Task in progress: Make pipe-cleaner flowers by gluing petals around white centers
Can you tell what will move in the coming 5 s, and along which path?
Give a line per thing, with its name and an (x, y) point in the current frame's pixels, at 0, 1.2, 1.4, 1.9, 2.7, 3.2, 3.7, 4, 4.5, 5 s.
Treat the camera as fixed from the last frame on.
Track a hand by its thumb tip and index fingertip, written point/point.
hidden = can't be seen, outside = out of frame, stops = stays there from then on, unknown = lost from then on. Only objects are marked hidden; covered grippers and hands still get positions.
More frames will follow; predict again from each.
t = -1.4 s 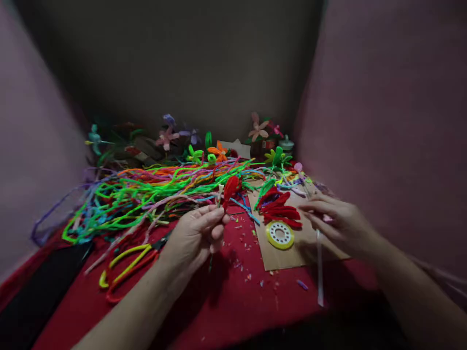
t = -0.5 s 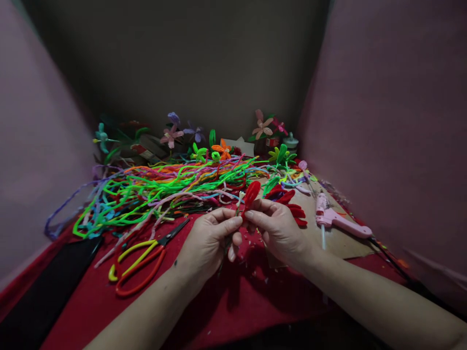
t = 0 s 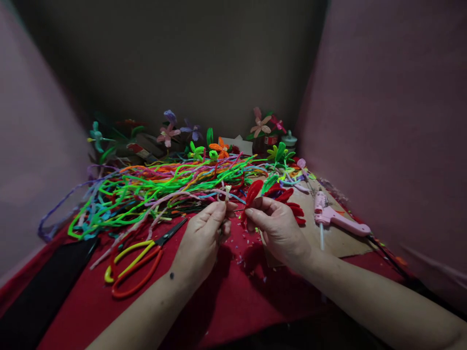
white flower center on green stem: (226, 194) (244, 204) (244, 204) (243, 207) (238, 187) (221, 185) (225, 187) (225, 190) (250, 203) (251, 204)
red pipe-cleaner petal: (254, 193) (252, 195) (252, 195) (251, 197) (248, 176) (228, 177) (232, 181) (232, 182) (259, 195) (260, 198)
red pipe-cleaner petal: hidden hidden hidden hidden hidden hidden (282, 198) (285, 187) (270, 204) (271, 207)
left hand: (227, 204)/(236, 209) (242, 218)/(237, 224) (242, 217)/(236, 223) (241, 221)/(232, 224) (239, 205)/(234, 214) (227, 197)/(223, 201) (230, 200)/(225, 204) (228, 204)/(230, 201) (255, 217)/(248, 219) (256, 220)/(251, 226)
right hand: (244, 210)/(247, 213) (241, 217)/(242, 216) (241, 219)/(242, 218) (241, 222)/(240, 219) (256, 204)/(248, 195) (295, 196)/(292, 201) (288, 191)/(284, 193) (294, 183)/(287, 176) (275, 194)/(273, 189) (278, 208)/(271, 197)

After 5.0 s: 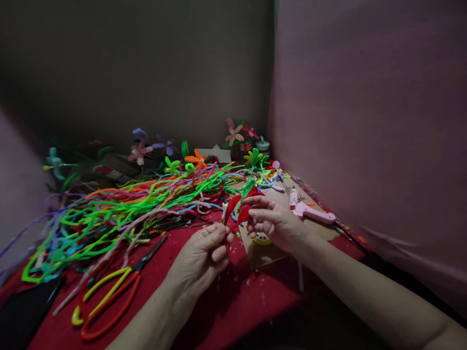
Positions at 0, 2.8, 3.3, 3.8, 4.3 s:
white flower center on green stem: (225, 213) (207, 203) (206, 202) (211, 207) (219, 207)
red pipe-cleaner petal: (232, 205) (215, 195) (214, 195) (219, 199) (221, 195)
red pipe-cleaner petal: (244, 212) (226, 200) (225, 200) (233, 204) (244, 202)
left hand: (230, 228)/(226, 234) (214, 218)/(214, 222) (215, 217)/(213, 221) (218, 222)/(219, 228) (222, 224)/(218, 229)

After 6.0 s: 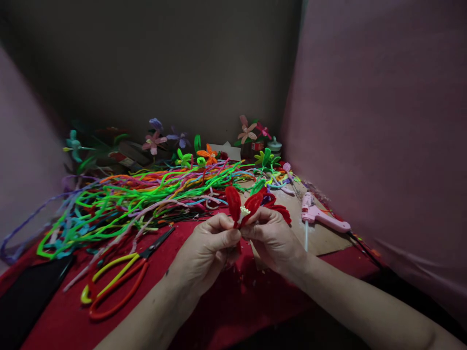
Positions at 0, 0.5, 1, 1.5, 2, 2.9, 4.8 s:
white flower center on green stem: (243, 214) (244, 223) (249, 221) (211, 192) (216, 195) (247, 215) (191, 188)
red pipe-cleaner petal: (233, 201) (232, 212) (238, 206) (201, 181) (209, 184) (242, 204) (180, 180)
red pipe-cleaner petal: (255, 202) (249, 207) (257, 206) (218, 181) (223, 184) (255, 206) (194, 175)
red pipe-cleaner petal: hidden hidden hidden (271, 209) (269, 210) (267, 217) (212, 181)
left hand: (243, 232)/(230, 234) (244, 241)/(234, 238) (246, 237)/(239, 237) (220, 209)/(214, 213) (226, 210)/(218, 214) (249, 232)/(252, 233) (203, 197)/(197, 201)
right hand: (242, 232)/(249, 225) (239, 238)/(245, 229) (245, 241)/(247, 223) (282, 200)/(279, 203) (281, 210)/(281, 214) (279, 221)/(276, 223) unknown

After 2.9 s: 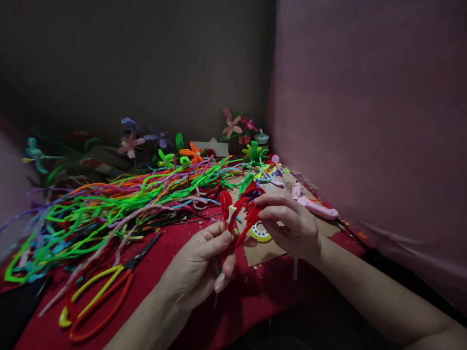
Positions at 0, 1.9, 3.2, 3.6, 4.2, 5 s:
white flower center on green stem: (231, 215) (169, 192) (175, 193) (175, 193) (172, 191) (186, 194)
red pipe-cleaner petal: (225, 203) (155, 184) (162, 186) (161, 186) (158, 184) (174, 187)
red pipe-cleaner petal: (240, 204) (171, 178) (176, 179) (175, 180) (173, 178) (189, 181)
red pipe-cleaner petal: (252, 215) (193, 183) (195, 184) (196, 185) (194, 184) (209, 187)
left hand: (234, 232)/(238, 232) (183, 200)/(178, 206) (188, 204)/(181, 205) (188, 204)/(182, 205) (185, 202)/(179, 207) (198, 208)/(193, 209)

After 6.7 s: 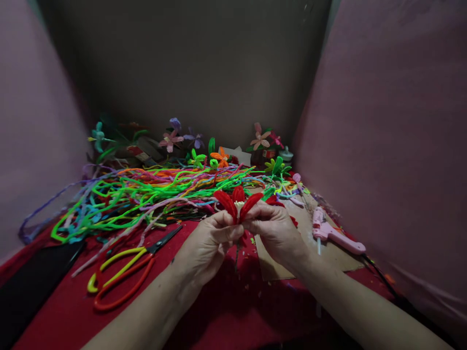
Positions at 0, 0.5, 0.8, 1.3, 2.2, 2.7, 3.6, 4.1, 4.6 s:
white flower center on green stem: (239, 209) (244, 222) (246, 221) (245, 208) (228, 196) (230, 195) (231, 202) (237, 204) (234, 201)
red pipe-cleaner petal: (225, 202) (224, 219) (227, 219) (231, 201) (215, 190) (217, 190) (218, 197) (224, 201) (220, 197)
red pipe-cleaner petal: (239, 195) (239, 205) (241, 205) (243, 193) (227, 184) (230, 184) (230, 190) (237, 193) (232, 190)
red pipe-cleaner petal: (252, 202) (257, 209) (259, 209) (256, 201) (237, 189) (239, 188) (241, 194) (246, 199) (244, 194)
red pipe-cleaner petal: hidden hidden hidden hidden (276, 209) (276, 209) (276, 198) (272, 212) (266, 206)
left hand: (246, 228)/(232, 229) (255, 244)/(256, 231) (259, 243)/(265, 239) (256, 232)/(261, 223) (245, 218)/(238, 216) (244, 219)/(240, 217) (247, 219)/(245, 211) (252, 225)/(245, 224) (250, 221)/(241, 217)
right hand: (241, 223)/(244, 220) (247, 238)/(250, 234) (248, 237)/(248, 234) (249, 223)/(246, 225) (296, 211)/(291, 216) (294, 207)/(288, 209) (282, 199)/(284, 195) (286, 213)/(286, 199) (336, 238)/(328, 220)

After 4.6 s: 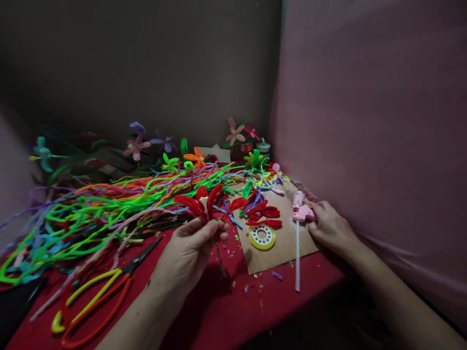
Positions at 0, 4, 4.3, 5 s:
white flower center on green stem: (204, 205) (168, 196) (172, 196) (180, 200)
red pipe-cleaner petal: (188, 203) (147, 198) (152, 198) (160, 202)
red pipe-cleaner petal: (201, 193) (161, 183) (165, 183) (175, 187)
red pipe-cleaner petal: (215, 195) (177, 181) (181, 184) (189, 188)
red pipe-cleaner petal: (238, 204) (202, 188) (205, 189) (219, 193)
pink hot glue gun: (304, 212) (256, 225) (302, 216) (298, 214)
left hand: (223, 223)/(215, 220) (189, 208)/(182, 213) (194, 208)/(188, 209) (202, 215)/(200, 212)
right hand: (315, 220)/(307, 205) (265, 232)/(261, 232) (307, 222)/(301, 217) (250, 218)/(243, 218)

